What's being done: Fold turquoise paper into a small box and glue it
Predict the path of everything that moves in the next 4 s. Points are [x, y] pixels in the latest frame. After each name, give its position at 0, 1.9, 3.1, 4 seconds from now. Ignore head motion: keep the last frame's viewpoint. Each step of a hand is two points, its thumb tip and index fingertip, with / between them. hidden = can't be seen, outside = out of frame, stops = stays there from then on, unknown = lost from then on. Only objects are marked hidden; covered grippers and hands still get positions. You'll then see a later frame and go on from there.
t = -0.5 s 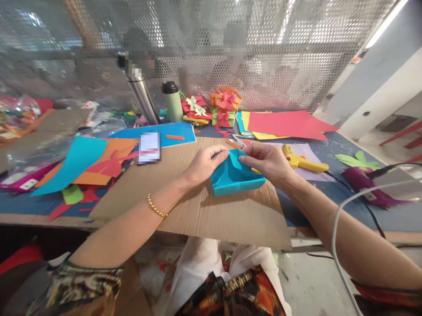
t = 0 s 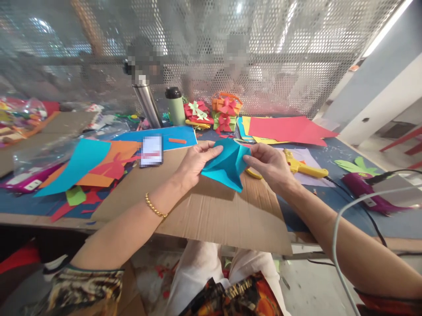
yellow hot glue gun: [299, 165] [302, 127] [283, 150] [279, 156]
left hand: [222, 145]/[216, 144] [223, 147]/[219, 142] [224, 155]/[227, 149] [222, 155]/[226, 152]
right hand: [234, 155]/[241, 155] [285, 136]/[298, 154] [273, 159]/[271, 169] [270, 166]/[278, 171]

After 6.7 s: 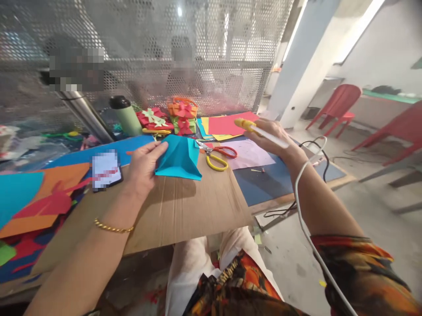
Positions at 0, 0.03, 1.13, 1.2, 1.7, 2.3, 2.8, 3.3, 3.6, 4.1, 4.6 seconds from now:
turquoise folded paper box: [179, 158] [180, 159] [193, 158] [192, 160] [196, 162] [196, 163] [197, 162] [196, 166] [193, 172] [190, 181] [189, 198]
yellow hot glue gun: [247, 126] [249, 129] [246, 151] stops
left hand: [165, 140]/[161, 142] [166, 140]/[162, 142] [174, 149]/[170, 150] [176, 150]/[172, 150] [180, 149]/[175, 153] [183, 150]/[182, 154] [189, 155]/[184, 149] [186, 149]/[179, 158] [189, 154]/[185, 153] [192, 162]/[188, 162] [197, 175]/[193, 171]
right hand: [241, 129]/[245, 134] [241, 131]/[247, 136] [189, 152]/[197, 158] [190, 152]/[196, 159] [195, 157]/[195, 161] [195, 157]/[193, 162] [195, 156]/[195, 161] [193, 160]/[196, 164] [192, 163]/[207, 168] [189, 167]/[193, 166] [195, 170]/[183, 171]

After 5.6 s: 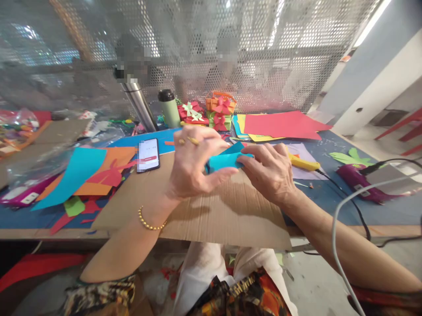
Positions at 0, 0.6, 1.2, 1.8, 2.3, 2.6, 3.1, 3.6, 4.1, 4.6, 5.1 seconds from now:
turquoise folded paper box: [226, 160] [232, 159] [232, 164] [232, 167] [231, 167] [233, 169] stops
left hand: [235, 168]/[221, 145] [221, 152]/[219, 163] [222, 155]/[226, 161] [227, 158]/[225, 161] [224, 157]/[223, 158] [229, 159]/[223, 161] [228, 158]/[226, 157] [233, 159]/[231, 154] [233, 160]/[231, 156] stops
right hand: [236, 156]/[233, 160] [231, 159]/[235, 155] [231, 162]/[235, 161] [236, 158]/[236, 156] [233, 156]/[235, 160] [231, 162]/[236, 161] [233, 161]/[234, 158] [236, 156]/[238, 168] [233, 158]/[235, 162] [230, 161]/[242, 165] [235, 160]/[235, 165]

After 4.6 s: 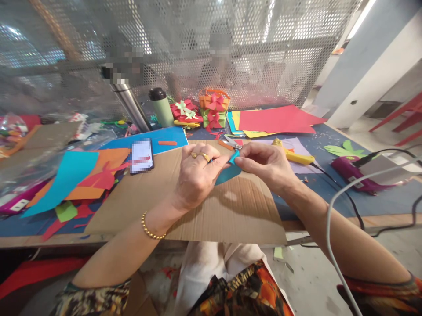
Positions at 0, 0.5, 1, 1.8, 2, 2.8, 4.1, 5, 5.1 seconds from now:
turquoise folded paper box: [228, 169] [227, 170] [226, 172] [228, 172] [227, 173] [230, 176] [223, 171] [220, 164] [218, 163]
yellow hot glue gun: [289, 154] [289, 154] [289, 154] [289, 154] [289, 154] [289, 154] [286, 153] [298, 133] [303, 136]
left hand: [226, 158]/[224, 158] [225, 158]/[223, 157] [223, 157]/[220, 162] [224, 157]/[221, 159] [225, 159]/[220, 159] [223, 159]/[220, 164] [220, 154]/[214, 155] [212, 147]/[213, 148] [210, 147]/[211, 148]
right hand: [222, 159]/[235, 162] [228, 158]/[228, 162] [227, 161]/[227, 162] [228, 156]/[225, 152] [226, 158]/[224, 160] [228, 159]/[225, 164] [287, 154]/[284, 152] [276, 143]/[274, 145] [278, 148]/[274, 144]

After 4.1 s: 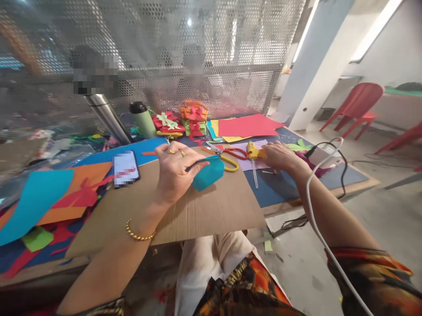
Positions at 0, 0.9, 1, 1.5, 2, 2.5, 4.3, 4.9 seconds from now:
turquoise folded paper box: [208, 172] [204, 166] [203, 165] [205, 165] [206, 167] [207, 167] [208, 165] [224, 176]
yellow hot glue gun: [258, 153] [259, 134] [262, 136] [258, 146] [255, 155] [256, 156] hidden [246, 144]
left hand: [203, 157]/[198, 159] [196, 152]/[197, 153] [194, 152]/[195, 153] [196, 155]/[200, 155] [198, 158]/[201, 158] [198, 158]/[202, 159] [197, 158]/[203, 158] [215, 163]/[216, 168]
right hand: [258, 153]/[256, 152] [245, 144]/[245, 145] [246, 147]/[244, 145] unknown

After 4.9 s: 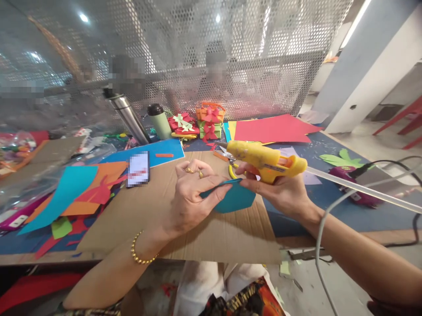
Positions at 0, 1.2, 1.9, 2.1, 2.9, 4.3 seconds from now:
turquoise folded paper box: [232, 196] [188, 149] [191, 184] stops
yellow hot glue gun: [265, 160] [277, 163] [281, 169] stops
left hand: [223, 179]/[225, 183] [179, 149]/[185, 145] [199, 191]/[197, 195] [199, 199]/[198, 198] [197, 201]/[198, 202] [200, 201]/[197, 205]
right hand: [229, 176]/[233, 168] [266, 166]/[274, 161] [222, 183]/[211, 186] [221, 189]/[212, 194] [215, 195]/[210, 200] [219, 185]/[208, 186]

